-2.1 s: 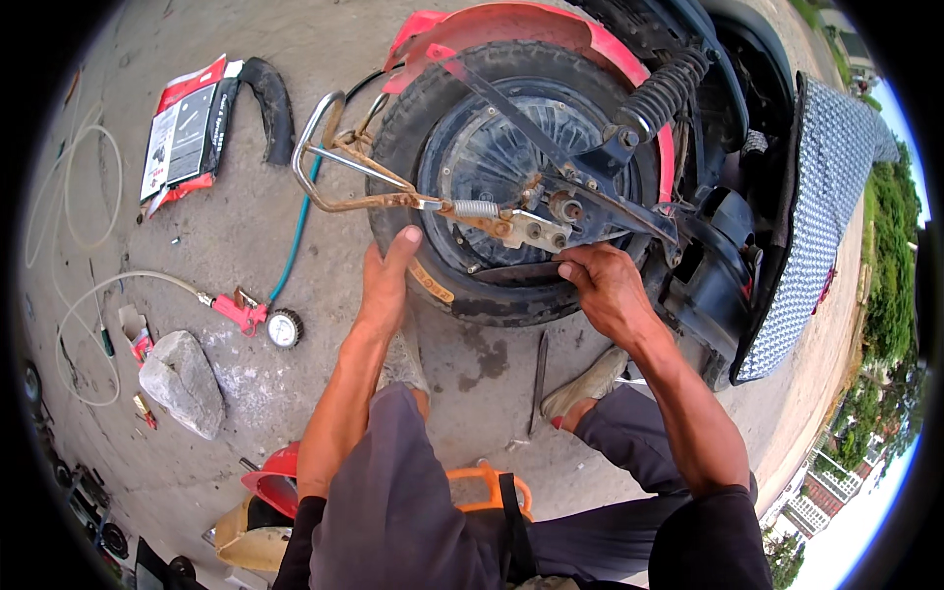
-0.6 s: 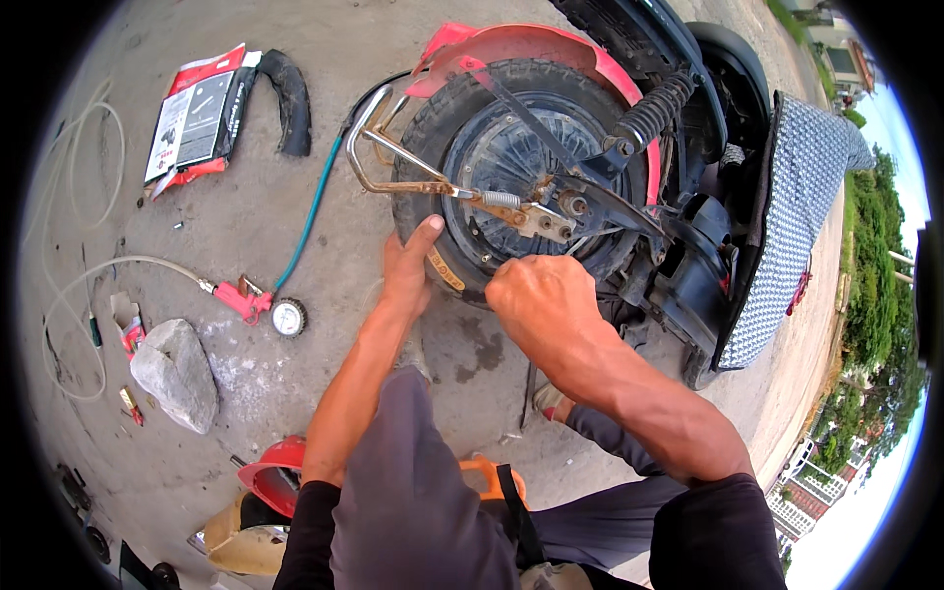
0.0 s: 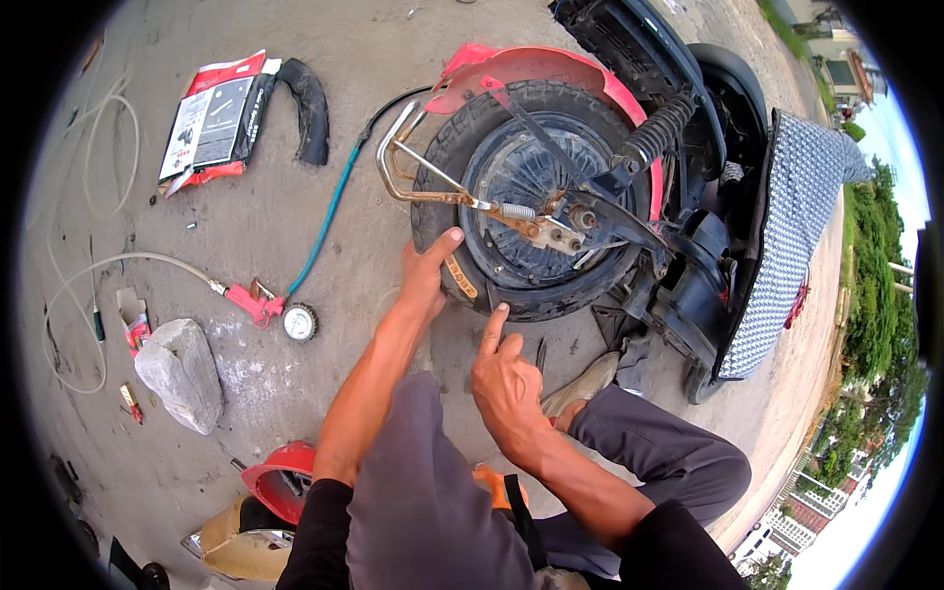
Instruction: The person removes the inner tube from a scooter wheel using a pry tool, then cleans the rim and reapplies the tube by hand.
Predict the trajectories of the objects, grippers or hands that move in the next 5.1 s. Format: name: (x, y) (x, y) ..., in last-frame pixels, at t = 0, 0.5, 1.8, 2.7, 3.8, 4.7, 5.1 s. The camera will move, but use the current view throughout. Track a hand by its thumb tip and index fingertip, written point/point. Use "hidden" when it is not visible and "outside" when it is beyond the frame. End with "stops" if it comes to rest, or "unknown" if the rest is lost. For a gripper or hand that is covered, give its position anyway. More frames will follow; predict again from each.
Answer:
scooter wheel with black tire: (531, 199) (540, 202) (537, 198) (596, 202) (530, 203) stops
flat dark metal pry tool: (493, 299) (494, 291) (480, 292) (479, 293) (460, 294) (486, 298) (559, 302)
left hand: (460, 235)/(456, 223) (468, 211)/(451, 196) (495, 151)/(462, 133) (476, 194)/(454, 149) (551, 122)/(520, 84) (464, 247)/(456, 236) (480, 270)/(474, 252)
right hand: (501, 362)/(507, 313) (488, 357)/(507, 302) (478, 358)/(495, 305) (480, 362)/(493, 309) (463, 361)/(476, 304) (483, 354)/(501, 305) (590, 319)/(589, 307)

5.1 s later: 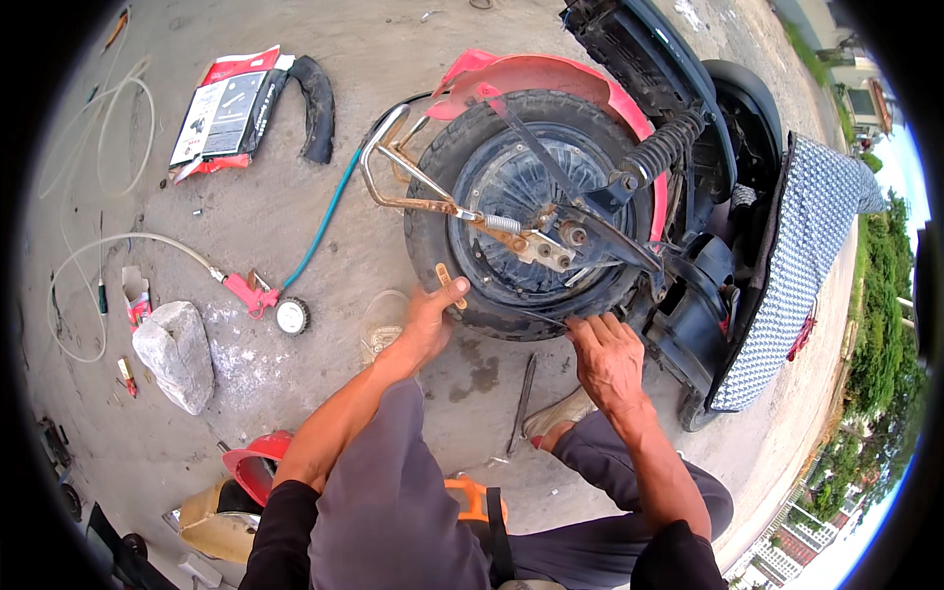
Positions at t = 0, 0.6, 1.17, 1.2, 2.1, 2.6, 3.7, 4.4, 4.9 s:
flat dark metal pry tool: (546, 319) (546, 287) (522, 288) (522, 288) (519, 293) hidden (494, 325) (538, 291) (527, 292)
left hand: (466, 280)/(465, 262) (449, 229)/(453, 218) (451, 260)/(455, 245) (451, 261)/(455, 245) (444, 253)/(448, 238) (450, 261)/(451, 244) (470, 296)/(469, 272) (472, 312)/(482, 285) (476, 306)/(480, 285)
right hand: (576, 338)/(576, 326) (577, 295)/(575, 289) (551, 302)/(557, 290) (551, 302)/(558, 290) (528, 301)/(541, 299) (518, 352)/(516, 350) (506, 383)/(520, 335) (559, 300)/(570, 294) (538, 302)/(552, 298)

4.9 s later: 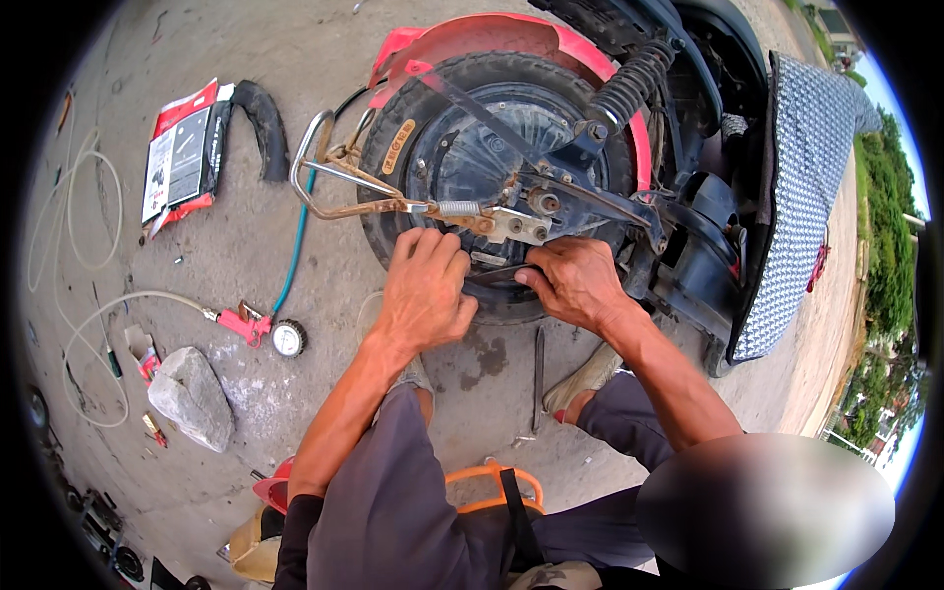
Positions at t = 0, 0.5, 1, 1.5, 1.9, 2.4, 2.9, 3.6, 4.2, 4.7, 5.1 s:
scooter wheel with black tire: (499, 186) (497, 186) (503, 184) (505, 186) (499, 187) (494, 186) (494, 181) (497, 183) (510, 178) (524, 172) (528, 173)
flat dark metal pry tool: (501, 274) (500, 290) (499, 306) (503, 365) (505, 376) stops
left hand: (459, 295)/(458, 272) (408, 242)/(396, 233) (432, 259)/(436, 240) (439, 253)/(433, 243) (401, 241)/(405, 225) (379, 263)/(393, 242) (429, 260)/(416, 253) (478, 293)/(476, 285) (375, 275)/(359, 254) (445, 254)/(449, 217) (376, 281)/(376, 257)
right hand: (525, 277)/(540, 270) (534, 280)/(535, 279) (523, 350)/(527, 312) (503, 394)/(529, 357) (579, 291)/(533, 259) (605, 277)/(565, 254) (599, 263)/(572, 245) (592, 268)/(564, 251) (589, 253)/(567, 240) (593, 258)/(568, 242) (595, 258)/(570, 242)

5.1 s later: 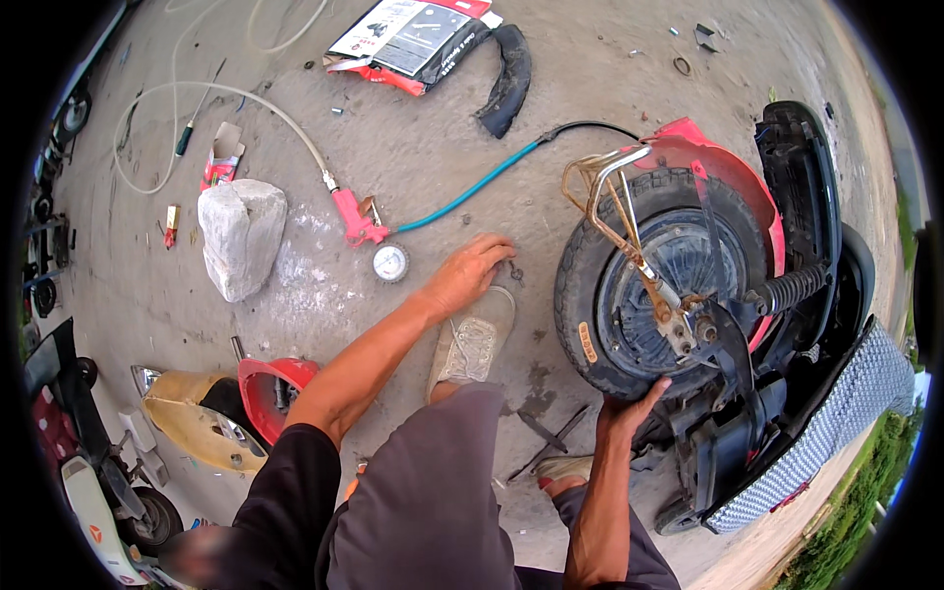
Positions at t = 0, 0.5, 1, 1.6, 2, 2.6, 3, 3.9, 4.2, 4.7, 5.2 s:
small metal valve nut: hidden hidden hidden hidden hidden hidden (544, 334) (585, 368) (579, 366) hidden hidden
left hand: (498, 277)/(514, 259) (511, 282)/(517, 272) (463, 294)/(460, 283) (520, 220)/(524, 208) (500, 231)/(508, 220) (488, 283)/(496, 274) (551, 342)/(556, 328) (584, 367)/(594, 352) (569, 371)/(577, 363) (581, 348)/(592, 345) (583, 349)/(604, 336)
right hand: (669, 382)/(652, 356) (584, 388)/(600, 370) (545, 282)/(584, 267) (561, 318)/(585, 297) (526, 331)/(537, 309) (519, 307)/(531, 298) (550, 386)/(547, 373) (596, 377)/(589, 368) (589, 371)/(578, 365) stops

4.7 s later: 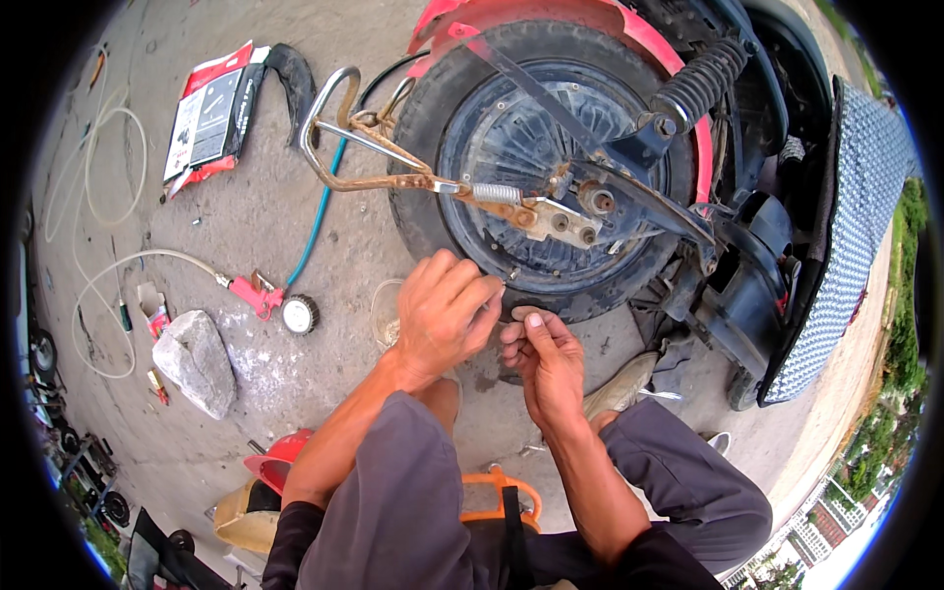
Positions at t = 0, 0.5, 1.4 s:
left hand: (492, 296)/(493, 289) (496, 295)/(503, 272) (466, 316)/(463, 305)
right hand: (534, 315)/(516, 313) (526, 319)/(511, 315) (496, 302)/(487, 301)

